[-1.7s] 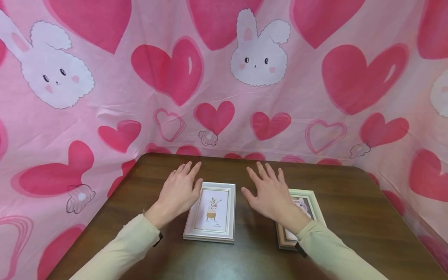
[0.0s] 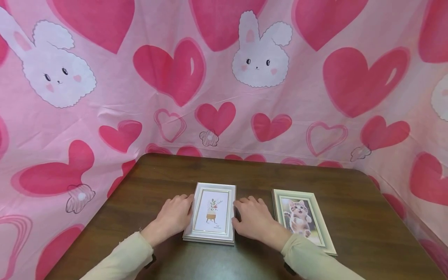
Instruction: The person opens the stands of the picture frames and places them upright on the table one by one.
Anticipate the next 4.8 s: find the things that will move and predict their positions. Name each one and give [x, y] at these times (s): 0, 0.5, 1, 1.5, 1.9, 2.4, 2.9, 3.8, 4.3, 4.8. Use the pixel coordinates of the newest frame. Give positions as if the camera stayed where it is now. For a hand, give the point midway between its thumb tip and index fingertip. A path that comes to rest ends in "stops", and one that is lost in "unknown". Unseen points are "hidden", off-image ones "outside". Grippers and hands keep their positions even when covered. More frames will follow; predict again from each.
left hand: [193, 207] [193, 210] [197, 213] [200, 214] stops

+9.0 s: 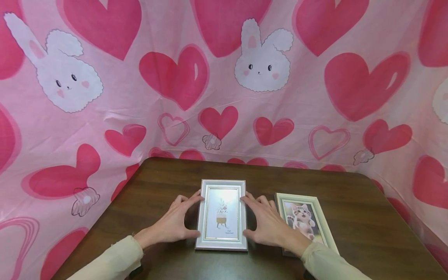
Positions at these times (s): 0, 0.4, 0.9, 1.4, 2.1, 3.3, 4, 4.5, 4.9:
left hand: [203, 218] [203, 218] [203, 217] [204, 215] [204, 215] [203, 212] [200, 205] stops

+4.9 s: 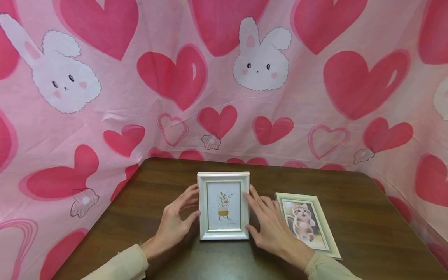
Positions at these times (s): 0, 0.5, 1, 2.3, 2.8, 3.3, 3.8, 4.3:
left hand: [200, 204] [198, 201] [197, 200] [196, 203] [198, 208] [200, 213] [201, 217] [203, 222]
right hand: [244, 212] [246, 212] [246, 210] [248, 206] [249, 205] [249, 204] stops

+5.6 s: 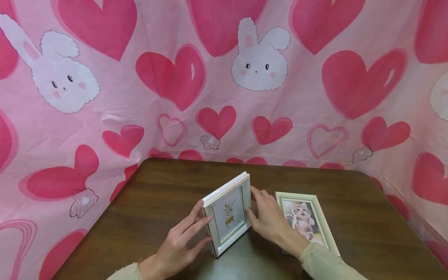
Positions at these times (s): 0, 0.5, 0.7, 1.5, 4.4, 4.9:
left hand: [210, 234] [202, 219] [202, 205] [227, 209] unknown

